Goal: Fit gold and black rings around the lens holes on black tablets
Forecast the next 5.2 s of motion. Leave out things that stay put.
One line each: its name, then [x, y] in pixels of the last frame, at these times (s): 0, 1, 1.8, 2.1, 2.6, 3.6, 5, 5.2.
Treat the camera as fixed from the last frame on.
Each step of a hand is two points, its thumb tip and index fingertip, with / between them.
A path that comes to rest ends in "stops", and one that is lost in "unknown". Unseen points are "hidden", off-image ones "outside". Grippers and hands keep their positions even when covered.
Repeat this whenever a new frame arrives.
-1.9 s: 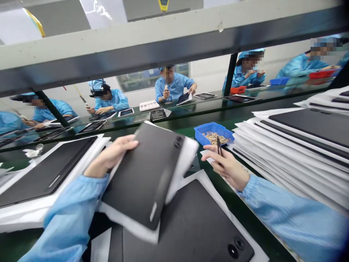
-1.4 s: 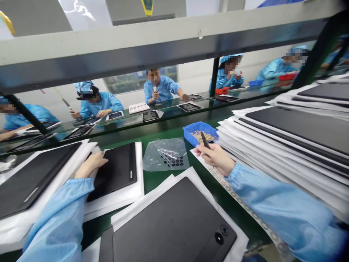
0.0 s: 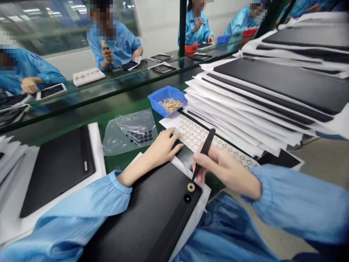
black tweezers: [204, 154] [214, 165] [217, 170] [221, 170] [223, 173] [224, 177] [159, 87] [153, 100]
left hand: [182, 146]/[182, 136] [181, 212]/[196, 201] [182, 214]/[196, 194] [187, 210]/[196, 193] [185, 207]/[194, 194] [183, 201]/[195, 191] [184, 209]/[182, 193] [166, 181]/[165, 182]
right hand: [191, 155]/[195, 160] [203, 165]/[202, 175] [204, 173]/[202, 178] [210, 173]/[206, 177] [210, 177]/[206, 178] [211, 179]/[207, 181] [159, 93]/[159, 96] [142, 121]/[146, 122]

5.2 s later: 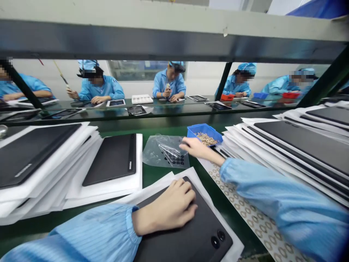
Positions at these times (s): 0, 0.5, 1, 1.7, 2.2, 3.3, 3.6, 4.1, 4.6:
black tweezers: [194, 131] [174, 148] [177, 148] [169, 155] [169, 154] [173, 150] [174, 148] [178, 144] [220, 196]
left hand: [195, 208]/[193, 208] [177, 163]/[173, 179] [167, 157]/[169, 159] [167, 158]/[168, 160] [168, 160]/[168, 162] [167, 158]/[165, 159] [167, 158]/[165, 159] [174, 157]/[171, 162] [198, 206]/[194, 213]
right hand: [181, 144]/[184, 146] [168, 152]/[172, 156] [172, 148]/[173, 146] [166, 158]/[170, 162] [168, 159]/[171, 163] [170, 158]/[170, 161] [170, 155]/[171, 158] [178, 155]/[179, 157] [215, 209]/[217, 214]

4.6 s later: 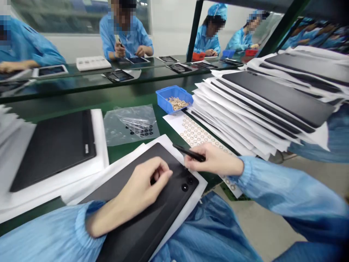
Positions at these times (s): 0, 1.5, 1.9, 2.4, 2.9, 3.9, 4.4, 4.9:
black tablet on white foam sheet: [139, 204] [139, 204] [139, 204] [139, 204] [139, 204] [159, 173] [74, 146] [50, 151]
black tweezers: [190, 154] [223, 161] [213, 163] [215, 140] [124, 125] [174, 129] [179, 112] [191, 111]
left hand: [169, 169]/[166, 175] [176, 196]/[196, 183] [174, 196]/[195, 182] [179, 198]/[191, 191] [183, 201]/[186, 189] [148, 146]/[144, 151] [56, 108]/[48, 103] [52, 125]/[45, 119]
right hand: [186, 166]/[188, 169] [210, 154]/[203, 172] [197, 171]/[199, 168] [196, 153]/[199, 155] [117, 135]/[121, 135] [160, 136]/[173, 136] [169, 115]/[174, 127] [179, 103]/[181, 123]

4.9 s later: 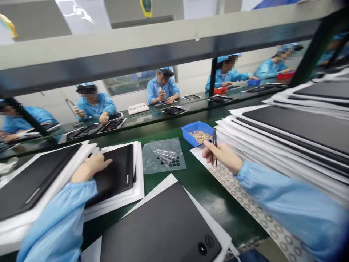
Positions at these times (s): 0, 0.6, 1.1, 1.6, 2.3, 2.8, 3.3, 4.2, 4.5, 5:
black tweezers: [214, 148] [226, 150] [224, 151] [228, 209] [228, 210] [229, 210] [230, 211] [233, 211] [233, 212] [236, 214]
small gold ring: hidden hidden [209, 166] [211, 240] stops
left hand: [115, 155]/[112, 151] [210, 187]/[209, 171] [209, 184]/[207, 171] [190, 219]/[198, 212] outside/[211, 254] [199, 261]/[211, 254] outside/[209, 244] [203, 261]/[213, 243] outside/[216, 249] [199, 259]/[209, 249]
right hand: [202, 141]/[205, 158] [216, 148]/[219, 153] [211, 151]/[217, 158] [214, 203]/[218, 216] [214, 209]/[218, 222] [213, 209]/[218, 221] [214, 212]/[220, 224] [219, 213]/[221, 221] [219, 215]/[219, 221] [221, 221]/[220, 221]

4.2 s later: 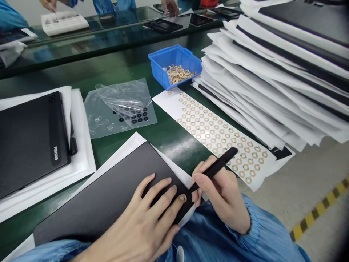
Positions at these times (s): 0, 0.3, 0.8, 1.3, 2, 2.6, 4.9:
black tweezers: [213, 170] [213, 170] [217, 174] [219, 177] hidden [155, 31] hidden
clear plastic sheet of black rings: [120, 108] [120, 108] [120, 108] [120, 108] [120, 108] [120, 108] [122, 102]
left hand: [174, 217]/[185, 197] [174, 219]/[188, 202] [170, 218]/[181, 205] [171, 216]/[178, 201] [172, 218]/[179, 201] [170, 224]/[174, 206] [126, 114]/[129, 121]
right hand: [196, 175]/[197, 182] [197, 177]/[195, 182] [198, 183]/[197, 184] [195, 186]/[197, 187] [269, 89]/[251, 105] [156, 48]/[157, 56] unknown

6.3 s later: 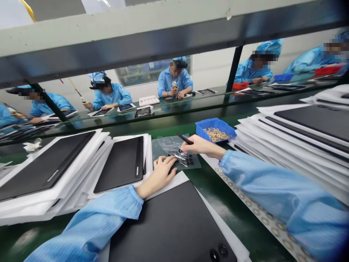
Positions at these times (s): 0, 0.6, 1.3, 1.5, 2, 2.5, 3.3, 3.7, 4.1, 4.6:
black tweezers: [186, 140] [233, 231] [227, 238] [246, 237] outside [276, 261] outside outside [271, 256] [272, 256]
left hand: [176, 168]/[180, 159] [208, 228]/[211, 238] [207, 226]/[212, 234] [203, 242]/[216, 243] [204, 256]/[226, 254] [206, 258]/[224, 255] [205, 259]/[223, 256] [206, 258]/[223, 255] [205, 257]/[223, 257] [206, 261]/[222, 257]
right hand: [181, 149]/[185, 154] [226, 244]/[234, 257] [227, 246]/[238, 256] [230, 235]/[244, 256] [235, 241]/[238, 249] [234, 240]/[239, 252] [234, 247]/[241, 259] [232, 244]/[237, 257] [231, 239]/[239, 257] [231, 242]/[239, 256]

